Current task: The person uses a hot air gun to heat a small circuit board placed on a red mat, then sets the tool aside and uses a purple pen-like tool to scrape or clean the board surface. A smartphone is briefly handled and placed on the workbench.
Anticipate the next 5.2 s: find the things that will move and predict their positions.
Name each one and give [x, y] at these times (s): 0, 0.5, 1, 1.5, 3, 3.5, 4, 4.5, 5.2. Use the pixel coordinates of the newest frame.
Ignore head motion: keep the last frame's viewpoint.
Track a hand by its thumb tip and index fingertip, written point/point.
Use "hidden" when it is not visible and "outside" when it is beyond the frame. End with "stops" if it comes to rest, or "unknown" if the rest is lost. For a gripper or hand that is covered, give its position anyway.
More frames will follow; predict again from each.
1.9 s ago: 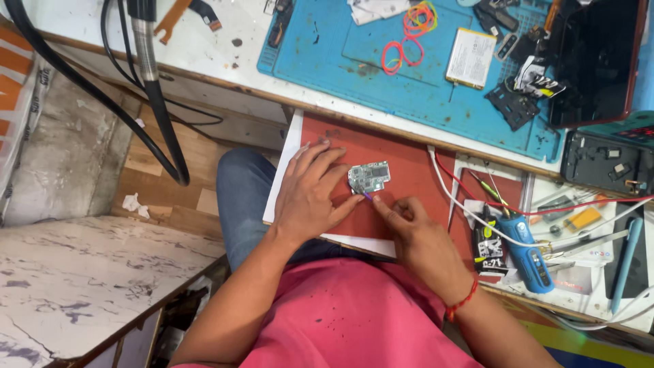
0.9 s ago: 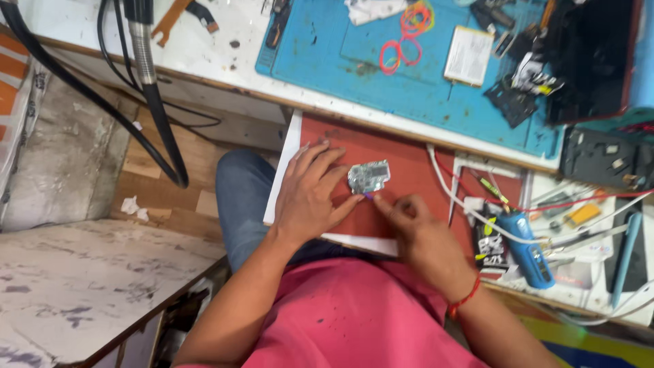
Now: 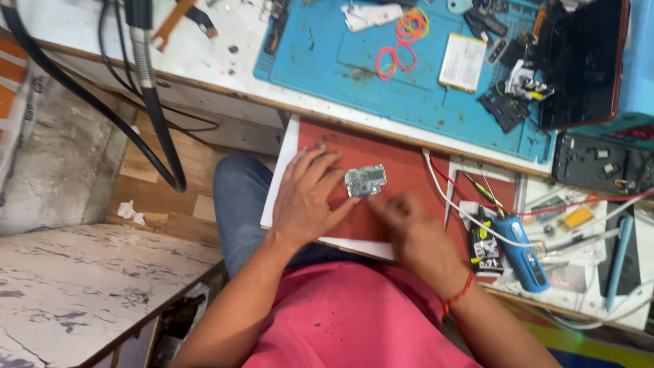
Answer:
small purple cleaning brush: [369, 195] [365, 197] [380, 188] [379, 186] [379, 168] [371, 195] [366, 194] [367, 187] [373, 193]
right hand: [400, 227]/[374, 199] [397, 229]/[373, 197] [399, 228]/[382, 189] [399, 222]/[384, 186] [424, 190]/[388, 169] [413, 231]/[378, 190] [399, 232]/[370, 194] [395, 224]/[376, 192] [399, 232]/[379, 193]

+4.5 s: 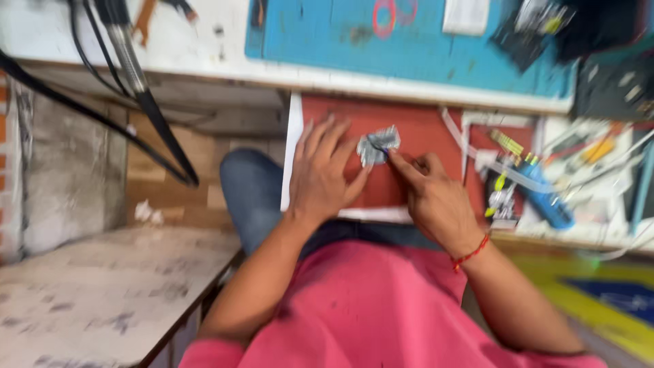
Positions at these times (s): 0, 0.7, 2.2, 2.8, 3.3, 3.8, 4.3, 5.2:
small purple cleaning brush: [385, 150] [392, 155] [392, 145] [389, 156] [390, 147] [395, 134] [393, 142] [386, 155]
right hand: [418, 184]/[396, 153] [424, 191]/[399, 154] [421, 180]/[398, 145] [419, 192]/[391, 157] [418, 181]/[396, 152] [427, 172]/[404, 142] [420, 180]/[396, 147] [414, 186]/[392, 154]

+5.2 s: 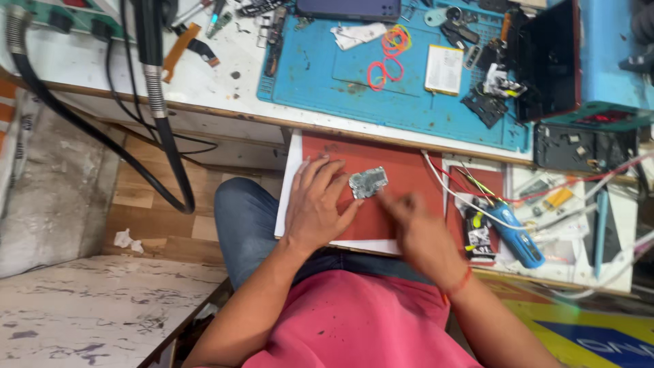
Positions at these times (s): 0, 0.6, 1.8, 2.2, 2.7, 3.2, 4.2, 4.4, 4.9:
small purple cleaning brush: [376, 192] [369, 201] [367, 199] [386, 180] [374, 192] [369, 195] [377, 190] [368, 196] [375, 192]

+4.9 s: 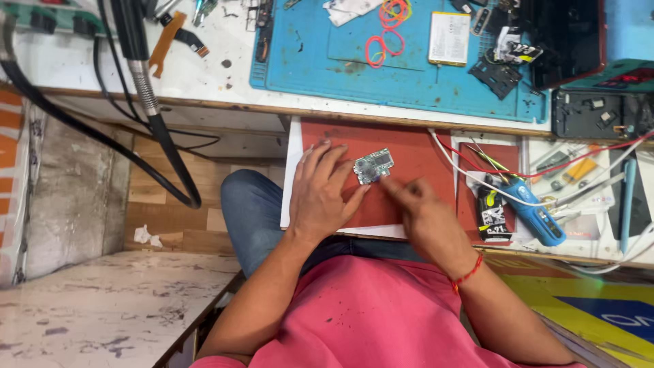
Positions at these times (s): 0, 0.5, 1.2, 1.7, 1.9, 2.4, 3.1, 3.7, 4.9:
small purple cleaning brush: [378, 177] [384, 169] [378, 174] [387, 171] [375, 182] [378, 174] [369, 183] [386, 157] [388, 161]
right hand: [408, 205]/[384, 176] [402, 200]/[387, 170] [400, 201]/[384, 175] [411, 201]/[387, 171] [407, 213]/[382, 183] [408, 204]/[384, 174] [405, 209]/[380, 180] [412, 193]/[394, 161] [412, 196]/[393, 165]

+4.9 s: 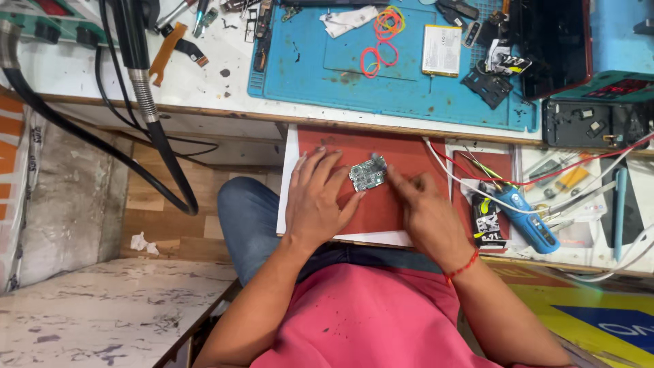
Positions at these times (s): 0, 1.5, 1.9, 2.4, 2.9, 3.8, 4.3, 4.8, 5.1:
small purple cleaning brush: [385, 167] [371, 185] [387, 168] [382, 186] [373, 185] [386, 180] [378, 183] [379, 179] [387, 164]
right hand: [409, 200]/[391, 170] [404, 210]/[377, 180] [413, 203]/[393, 171] [412, 216]/[387, 187] [405, 210]/[378, 184] [410, 207]/[387, 172] [408, 209]/[383, 179] [410, 211]/[384, 183] [414, 200]/[396, 172]

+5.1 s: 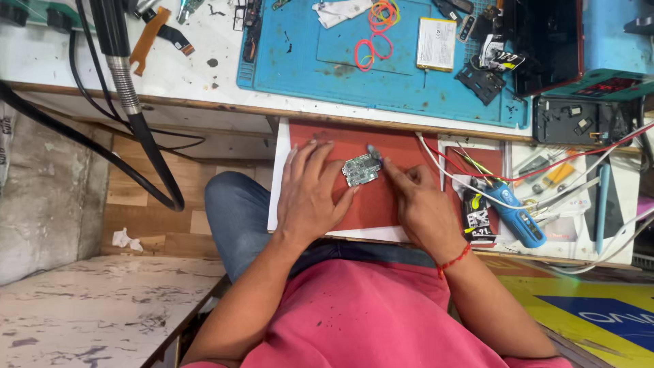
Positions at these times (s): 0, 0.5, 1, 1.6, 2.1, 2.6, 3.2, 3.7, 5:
small purple cleaning brush: [379, 157] [377, 161] [366, 175] [374, 159] [374, 165] [365, 173] [380, 163] [360, 164] [378, 159]
right hand: [406, 195]/[388, 166] [401, 193]/[383, 165] [397, 204]/[371, 173] [391, 194]/[379, 165] [398, 198]/[380, 167] [395, 206]/[373, 174] [402, 200]/[387, 168] [392, 206]/[371, 173] [406, 200]/[385, 168]

